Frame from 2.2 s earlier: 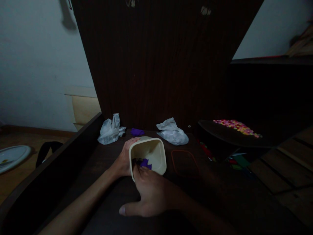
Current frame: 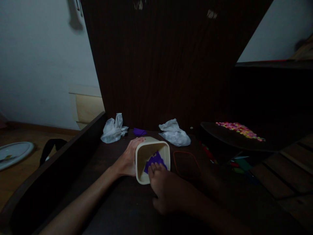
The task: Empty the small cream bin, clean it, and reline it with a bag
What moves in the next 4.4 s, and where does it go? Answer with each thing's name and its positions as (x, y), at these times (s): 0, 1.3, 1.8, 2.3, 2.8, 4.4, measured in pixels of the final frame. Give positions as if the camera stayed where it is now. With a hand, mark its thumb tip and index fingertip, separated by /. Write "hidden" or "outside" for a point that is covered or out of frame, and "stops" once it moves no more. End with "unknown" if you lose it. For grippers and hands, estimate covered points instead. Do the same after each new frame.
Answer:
purple cleaning cloth: (155, 163) (150, 158) (147, 161) (152, 170) (152, 156) (149, 159)
right hand: (153, 197)/(149, 168) (130, 204)/(135, 174) (128, 206)/(128, 170) (145, 225)/(144, 178) (142, 206)/(142, 174) (128, 197)/(129, 172)

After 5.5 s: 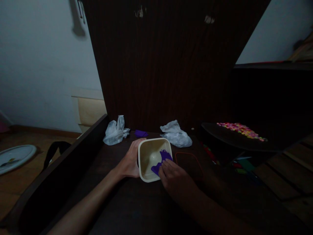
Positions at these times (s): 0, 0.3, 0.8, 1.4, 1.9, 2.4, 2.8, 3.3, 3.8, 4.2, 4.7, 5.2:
small cream bin: (155, 159) (153, 158) (158, 153) (157, 158) (156, 158) (156, 157) (157, 158) (157, 159) (156, 159) (155, 159) stops
purple cleaning cloth: (162, 163) (159, 163) (154, 163) (150, 169) (151, 172) (150, 172) (151, 167) (150, 168) (151, 170) (150, 166) (153, 156) (149, 166)
left hand: (150, 173)/(146, 141) (148, 172)/(144, 138) (146, 168)/(147, 144) (151, 176)/(148, 145) (151, 176)/(148, 146) (151, 177)/(148, 146) (151, 177)/(149, 146) (151, 178)/(149, 146) (151, 178)/(149, 146) (150, 175)/(148, 145) (151, 174)/(147, 146) (149, 167)/(145, 144)
right hand: (162, 173)/(158, 169) (159, 173)/(155, 169) (146, 171)/(147, 169) (157, 183)/(149, 178) (156, 171)/(152, 169) (153, 166)/(153, 166) (158, 164)/(153, 161) (154, 166)/(151, 167) (147, 199)/(143, 176) (136, 201)/(140, 169) (131, 192)/(132, 166) (133, 209)/(137, 169)

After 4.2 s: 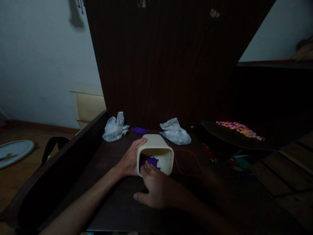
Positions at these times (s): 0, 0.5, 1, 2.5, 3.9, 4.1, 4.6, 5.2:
purple cleaning cloth: (150, 163) (153, 153) (148, 162) hidden (149, 155) (149, 158) (158, 165) (165, 162)
left hand: (149, 172)/(147, 142) (150, 171)/(147, 143) (148, 163)/(145, 141) (148, 170)/(145, 143) (149, 164)/(147, 142) (150, 164)/(147, 142) (150, 168)/(147, 139) (151, 170)/(147, 139)
right hand: (135, 197)/(139, 166) (130, 187)/(131, 163) (132, 204)/(136, 166) unknown

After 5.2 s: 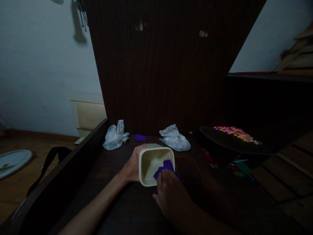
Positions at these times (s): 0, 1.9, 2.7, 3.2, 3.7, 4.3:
purple cleaning cloth: (165, 170) (154, 167) (144, 166) (157, 166) (158, 168) (159, 171)
left hand: (152, 179)/(147, 147) (148, 170)/(147, 153) (150, 174)/(144, 148) (151, 181)/(148, 151) (150, 175)/(147, 150) (151, 181)/(148, 150)
right hand: (154, 194)/(155, 177) (126, 194)/(131, 163) (128, 213)/(138, 161) (141, 210)/(152, 169) unknown

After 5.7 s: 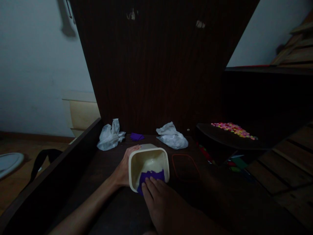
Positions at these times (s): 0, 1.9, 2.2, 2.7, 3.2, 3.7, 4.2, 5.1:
small cream bin: (149, 168) (150, 165) (150, 167) (149, 163) (153, 156) (146, 160) (149, 164) (149, 168)
purple cleaning cloth: (150, 178) (146, 173) (153, 177) (156, 164) (150, 167) (140, 174) (154, 168) (151, 163)
left hand: (144, 183)/(140, 149) (146, 175)/(141, 149) (146, 181)/(142, 150) (144, 175)/(142, 142) (145, 171)/(141, 146) (143, 173)/(136, 145) (144, 178)/(138, 146) (146, 180)/(139, 154)
right hand: (139, 228)/(139, 185) (123, 217)/(131, 179) (143, 219)/(143, 181) (152, 175)/(148, 172) (140, 173)/(141, 173) (130, 195)/(128, 177) (141, 206)/(150, 171) (132, 215)/(135, 168)

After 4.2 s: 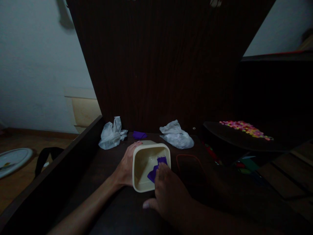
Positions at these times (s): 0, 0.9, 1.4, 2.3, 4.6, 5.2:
purple cleaning cloth: (157, 169) (154, 164) (155, 166) hidden (149, 169) (157, 176)
left hand: (147, 180)/(140, 147) (149, 183)/(141, 155) (150, 183)/(143, 156) (148, 179)/(140, 154) (149, 178)/(141, 153) (149, 184)/(141, 151)
right hand: (143, 210)/(153, 173) (134, 220)/(137, 169) (134, 226)/(140, 176) unknown

